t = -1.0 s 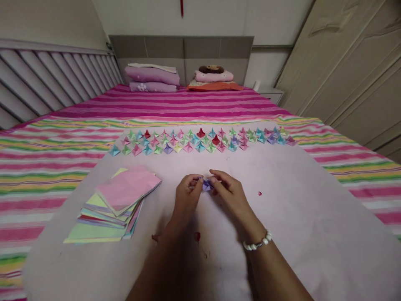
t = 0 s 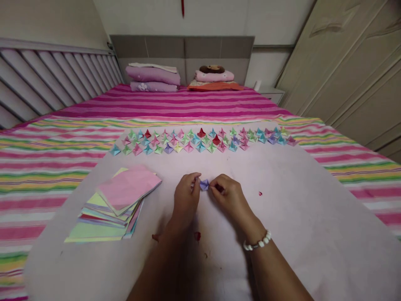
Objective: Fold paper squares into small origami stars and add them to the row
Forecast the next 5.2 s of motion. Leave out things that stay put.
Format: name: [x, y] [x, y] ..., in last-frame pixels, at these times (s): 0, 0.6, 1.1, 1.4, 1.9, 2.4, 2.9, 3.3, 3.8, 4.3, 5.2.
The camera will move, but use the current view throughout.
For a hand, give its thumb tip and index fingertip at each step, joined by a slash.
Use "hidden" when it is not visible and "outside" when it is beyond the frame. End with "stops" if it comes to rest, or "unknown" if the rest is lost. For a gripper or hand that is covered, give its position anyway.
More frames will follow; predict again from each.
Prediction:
purple origami star: [204, 185] [207, 186] [206, 186] [206, 187] [205, 185] [206, 185] [207, 186] [211, 177] [235, 152] [255, 145] [251, 144]
left hand: [198, 180]/[202, 175] [202, 187]/[208, 186] [201, 187]/[207, 188] [200, 187]/[206, 187] [200, 187]/[207, 184] [200, 188]/[208, 183] [203, 186]/[209, 188] [202, 180]/[202, 173] [203, 186]/[204, 179] stops
right hand: [214, 187]/[211, 191] [213, 189]/[208, 192] [214, 191]/[206, 191] [212, 191]/[211, 196] [213, 191]/[212, 195] [211, 192]/[211, 196] [212, 191]/[210, 195] [219, 183]/[216, 185] [240, 154]/[238, 158] [260, 148]/[255, 149] [256, 146]/[255, 140]

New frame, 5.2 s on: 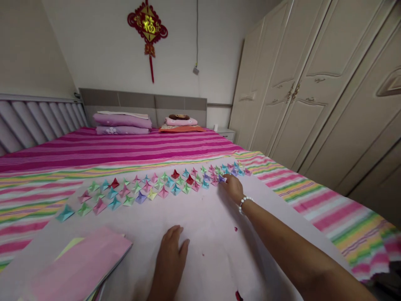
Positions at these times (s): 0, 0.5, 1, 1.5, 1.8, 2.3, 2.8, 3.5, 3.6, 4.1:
pink paper square: [78, 263] [78, 263] [78, 263] [78, 263] [78, 263] [78, 263] [88, 267] [65, 278] [64, 280] [71, 275]
left hand: [183, 238]/[183, 229] [183, 238]/[183, 229] [183, 239]/[183, 229] [183, 240]/[185, 230] [184, 239]/[187, 232] outside outside outside outside outside
right hand: [224, 183]/[222, 177] [227, 183]/[223, 184] [218, 186]/[218, 182] [196, 269]/[193, 243] [196, 269]/[193, 245] stops

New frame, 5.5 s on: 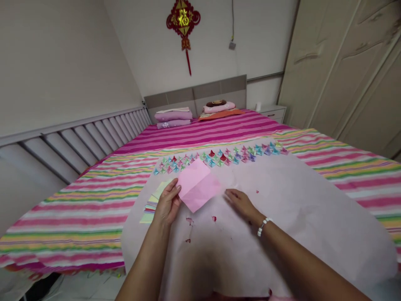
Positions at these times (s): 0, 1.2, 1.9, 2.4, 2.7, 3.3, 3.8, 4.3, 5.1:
pink paper square: [199, 185] [216, 173] [213, 179] [218, 185] [211, 181] [212, 179] [217, 181] [223, 185] [223, 182]
left hand: [182, 186]/[177, 179] [213, 177]/[208, 171] [209, 177]/[209, 179] [218, 183]/[219, 182] [211, 180]/[210, 181] [216, 182]/[216, 178] [217, 182]/[219, 182] [221, 184]/[219, 189] [219, 184]/[217, 181]
right hand: [227, 190]/[224, 193] [226, 179]/[227, 178] [222, 181]/[228, 170] [225, 179]/[225, 178] [220, 192]/[216, 180] [222, 185]/[220, 185] [222, 184]/[225, 175] [223, 183]/[224, 183] [224, 185]/[225, 177]

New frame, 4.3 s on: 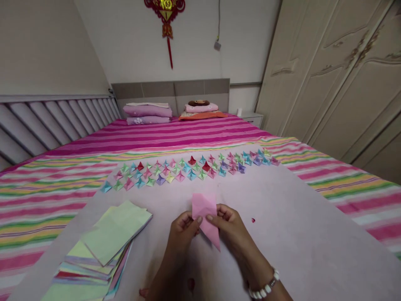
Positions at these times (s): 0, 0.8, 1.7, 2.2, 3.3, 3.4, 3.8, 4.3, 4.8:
pink paper square: [206, 216] [207, 213] [210, 214] [204, 230] [211, 218] [211, 219] [214, 223] [209, 218] [205, 217]
left hand: [204, 217]/[201, 222] [200, 217]/[198, 209] [204, 218]/[196, 201] [204, 218]/[204, 228] [204, 218]/[208, 213] [205, 218]/[209, 213] [206, 221]/[210, 213] [200, 214]/[204, 207] [210, 221]/[203, 203]
right hand: [207, 216]/[208, 213] [210, 222]/[210, 207] [209, 219]/[209, 207] [199, 235]/[216, 237] [216, 205]/[215, 220] [215, 207]/[214, 219] [212, 210]/[213, 218] [205, 220]/[204, 216] [206, 221]/[201, 218]

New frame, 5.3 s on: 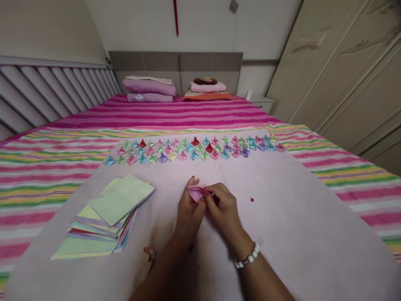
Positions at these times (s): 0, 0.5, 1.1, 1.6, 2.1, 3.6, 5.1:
pink paper square: [198, 193] [196, 191] [203, 193] [208, 192] [208, 190] [207, 196] [210, 194]
left hand: [205, 197]/[194, 177] [202, 195]/[195, 181] [197, 199]/[202, 188] [198, 200]/[202, 187] [201, 197]/[200, 182] [201, 195]/[204, 201] [204, 194]/[205, 185]
right hand: [209, 194]/[202, 191] [208, 197]/[200, 191] [211, 197]/[204, 186] [212, 199]/[209, 185] [211, 193]/[208, 181] [211, 193]/[210, 178] [216, 194]/[210, 190]

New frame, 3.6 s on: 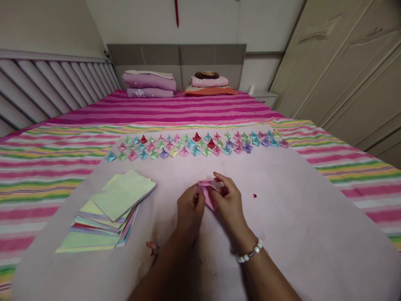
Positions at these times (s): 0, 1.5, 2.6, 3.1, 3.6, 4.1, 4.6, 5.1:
pink paper square: [209, 191] [212, 190] [201, 182] [198, 181] [199, 185] [199, 180] stops
left hand: [202, 191]/[206, 197] [206, 190]/[207, 181] [204, 190]/[204, 181] [205, 190]/[203, 186] [213, 197]/[209, 192] [207, 186]/[204, 182] [210, 191]/[210, 188] [209, 194]/[207, 188]
right hand: [213, 189]/[212, 174] [218, 190]/[212, 186] [214, 183]/[206, 183] [209, 191]/[205, 185] [211, 188]/[212, 187] [211, 186]/[212, 174] [214, 184]/[216, 177] [211, 190]/[209, 184]

